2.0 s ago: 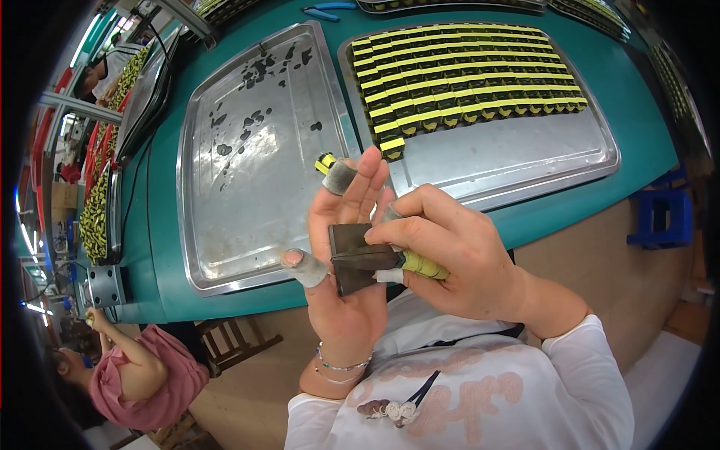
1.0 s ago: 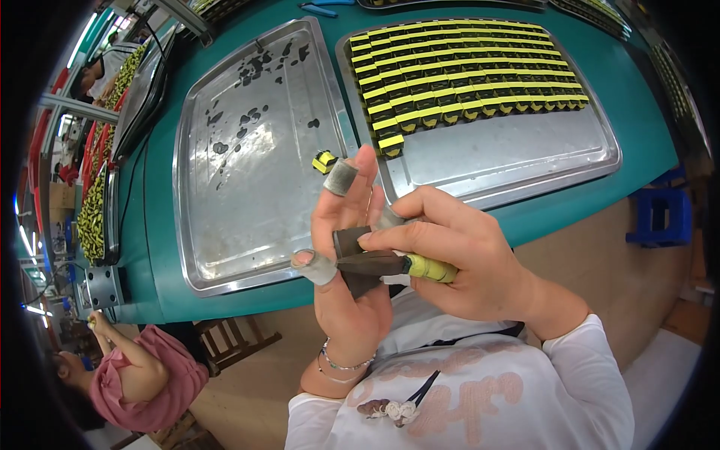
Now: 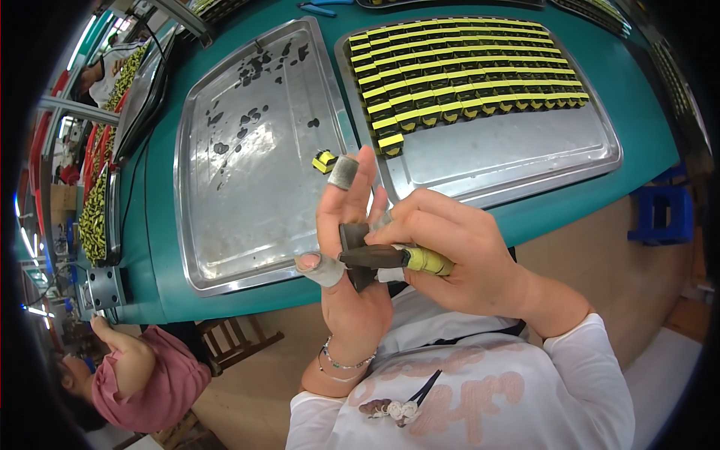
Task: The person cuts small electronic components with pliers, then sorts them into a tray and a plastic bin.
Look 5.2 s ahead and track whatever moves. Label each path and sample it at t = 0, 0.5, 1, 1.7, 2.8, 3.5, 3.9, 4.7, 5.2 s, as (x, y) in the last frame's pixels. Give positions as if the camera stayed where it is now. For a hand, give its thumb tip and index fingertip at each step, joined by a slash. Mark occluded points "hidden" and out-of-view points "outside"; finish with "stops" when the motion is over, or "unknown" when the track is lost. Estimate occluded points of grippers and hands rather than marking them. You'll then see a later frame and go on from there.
pliers with yellow-wrapped handle: (404, 258) (407, 266) (405, 269) (462, 170) (424, 191) (411, 274) (406, 253) (422, 256) (422, 252)
dark gray square block: (358, 254) (362, 256) (356, 251) (326, 215) (274, 301) (291, 302) (283, 295) (307, 293) (306, 300)
small yellow and black component: (324, 162) (324, 162) (324, 162) (330, 162) (292, 277) (320, 282) (319, 272) (351, 280) (342, 275)
small yellow and black component: hidden hidden hidden (428, 172) (416, 148) stops
left hand: (297, 266)/(340, 164) (306, 272)/(356, 168) (295, 256)/(372, 168) (326, 196)/(321, 148) (293, 296)/(282, 251) (313, 306)/(315, 252) (310, 282)/(324, 233) (343, 291)/(354, 243) (357, 291)/(332, 245)
right hand: (415, 266)/(381, 242) (416, 273)/(387, 253) (415, 273)/(380, 254) (460, 184)/(441, 149) (424, 207)/(413, 185) (405, 294)/(402, 267) (412, 266)/(401, 237) (437, 260)/(417, 243) (430, 262)/(421, 239)

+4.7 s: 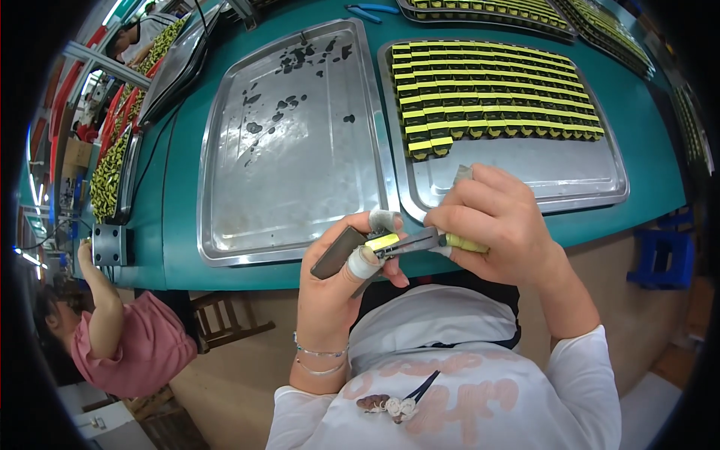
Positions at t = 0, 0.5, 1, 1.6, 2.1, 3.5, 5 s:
pliers with yellow-wrapped handle: (443, 238) (442, 235) (438, 234) (453, 221) (451, 207) (410, 252) (417, 261)
dark gray square block: (338, 253) (335, 258) (335, 258) (336, 257) (349, 260) (367, 247) (377, 247)
small yellow and black component: (382, 244) (376, 237) (373, 233) (381, 231) (425, 226) hidden hidden
left hand: (376, 252)/(386, 217) (389, 252)/(367, 214) (388, 245)/(361, 211) (381, 244)/(370, 202) (333, 231)/(357, 190) (319, 255)/(359, 153) (357, 273)/(359, 164)
right hand: (454, 245)/(442, 224) (448, 247)/(444, 222) (437, 249)/(442, 220) (444, 242)/(446, 215) (427, 249)/(412, 208) (424, 262)/(393, 239) (431, 265)/(415, 244)

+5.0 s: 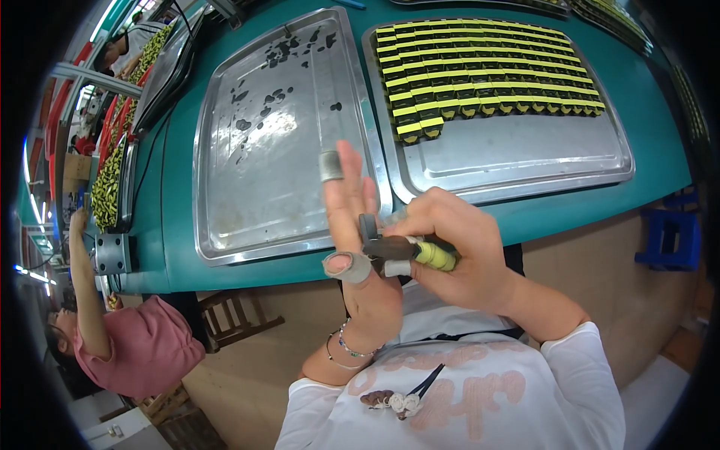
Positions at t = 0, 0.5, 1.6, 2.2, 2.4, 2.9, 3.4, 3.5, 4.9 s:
pliers with yellow-wrapped handle: (414, 250) (412, 266) (443, 110) (511, 147) (539, 175) (540, 185) stops
dark gray square block: (369, 238) (369, 238) (297, 231) (376, 208) (401, 201) (455, 187) stops
small yellow and black component: hidden (386, 246) hidden hidden hidden (447, 223) hidden hidden hidden
left hand: (325, 269)/(338, 154) (299, 224)/(392, 153) (314, 189)/(321, 151) (470, 226)/(477, 183) (477, 267)/(489, 231) (181, 281)/(154, 267) (172, 259)/(157, 245) (172, 257)/(157, 242) (154, 241)/(136, 225)
right hand: (422, 255)/(400, 234) (421, 253)/(393, 238) (480, 112)/(472, 94) (538, 173)/(539, 143) (555, 229)/(557, 202) (491, 129)/(474, 106) (236, 105)/(220, 101) (226, 113)/(212, 110) (173, 157)/(186, 128)

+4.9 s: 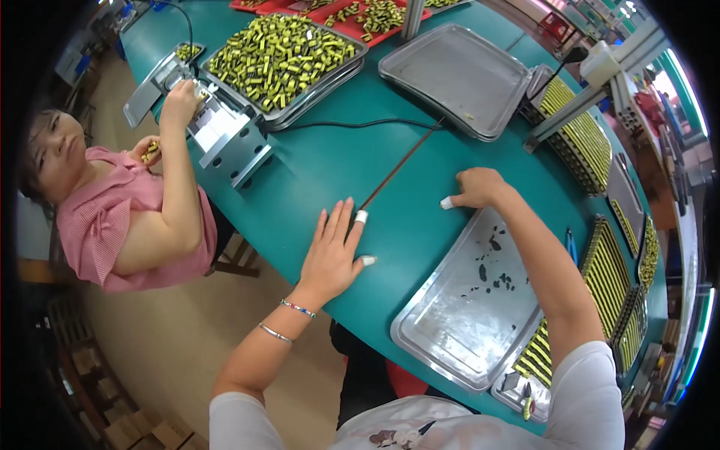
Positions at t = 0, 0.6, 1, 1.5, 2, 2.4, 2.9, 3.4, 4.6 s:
red cloth: hidden (658, 80) (642, 76) (466, 131) (433, 122) (423, 107) (414, 110) (418, 107) (315, 172)
black power cable: (354, 124) (354, 124) (354, 124) (354, 124) (385, 107) (385, 107) (383, 106) (382, 101) (384, 98)
left hand: (365, 257)/(358, 215) (363, 236)/(366, 212) (354, 236)/(356, 211) (348, 118)/(353, 97) (342, 99)/(350, 90) (337, 96)/(349, 86) (337, 99)/(349, 91) (337, 111)/(357, 94) (327, 114)/(354, 95)
right hand: (446, 206)/(467, 190) (500, 144)/(509, 128) (646, 82)/(649, 84) (477, 139)/(479, 126) (435, 129)/(441, 122) (424, 123)/(425, 108) (420, 126)/(417, 110) (411, 124)/(413, 104) (335, 188)/(320, 173)

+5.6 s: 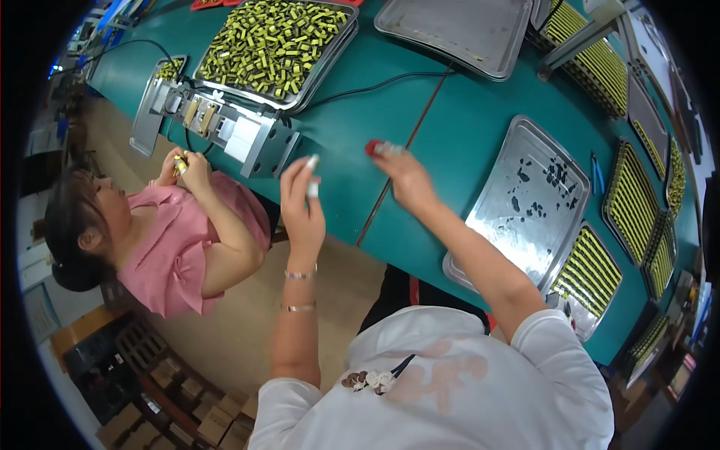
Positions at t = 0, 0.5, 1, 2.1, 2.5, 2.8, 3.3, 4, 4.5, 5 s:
red cloth: (375, 148) (339, 202) (390, 161) (369, 249) (418, 277) (481, 274) (592, 182) hidden hidden hidden
left hand: (309, 190)/(316, 160) (285, 284)/(282, 271) (289, 276)/(287, 263) (312, 270)/(313, 260) (327, 255)/(341, 250) (361, 214)/(377, 217) (356, 209)/(380, 223) (370, 202)/(385, 220) (370, 205)/(381, 209) (365, 211)/(386, 211)
right hand: (388, 181)/(372, 169) (349, 233)/(335, 229) (388, 185)/(380, 181) (381, 259)/(371, 254) (428, 288)/(421, 275) (493, 287)/(493, 272) (611, 197)/(613, 177) (686, 168)/(690, 153) (542, 316)/(540, 314) (547, 289)/(538, 290)

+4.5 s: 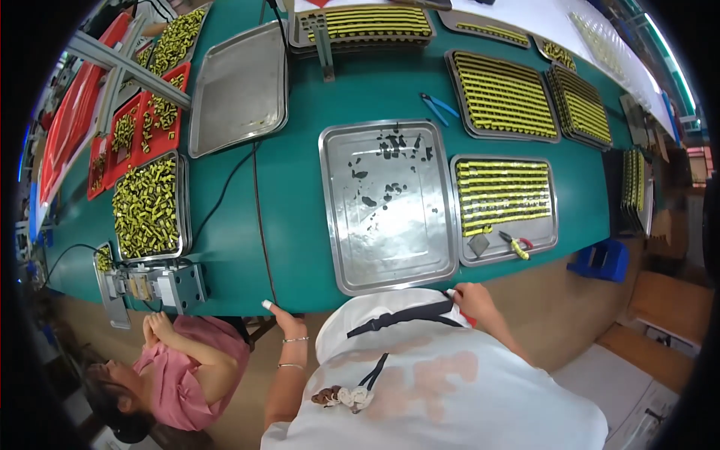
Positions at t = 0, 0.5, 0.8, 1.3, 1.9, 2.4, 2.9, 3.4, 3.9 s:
red cloth: outside outside outside outside outside outside (378, 91) (417, 171) (356, 333)
metal tray with dark stains: (388, 206) (385, 205) (370, 200) (288, 168) (248, 137) (242, 132) stops
left hand: (262, 302)/(279, 295) (265, 306)/(283, 294) (256, 312)/(266, 291) (262, 305)/(274, 288) (265, 302)/(277, 293) (258, 300)/(273, 287) (262, 315)/(281, 308) (267, 314)/(279, 303) (309, 375)/(319, 371)
right hand: (456, 291)/(456, 289) (446, 266)/(442, 270) (429, 269)/(428, 271) (369, 233)/(366, 231) (330, 194)/(312, 186) (360, 150)/(339, 134) outside (426, 168)/(421, 157) (373, 331)/(365, 326)

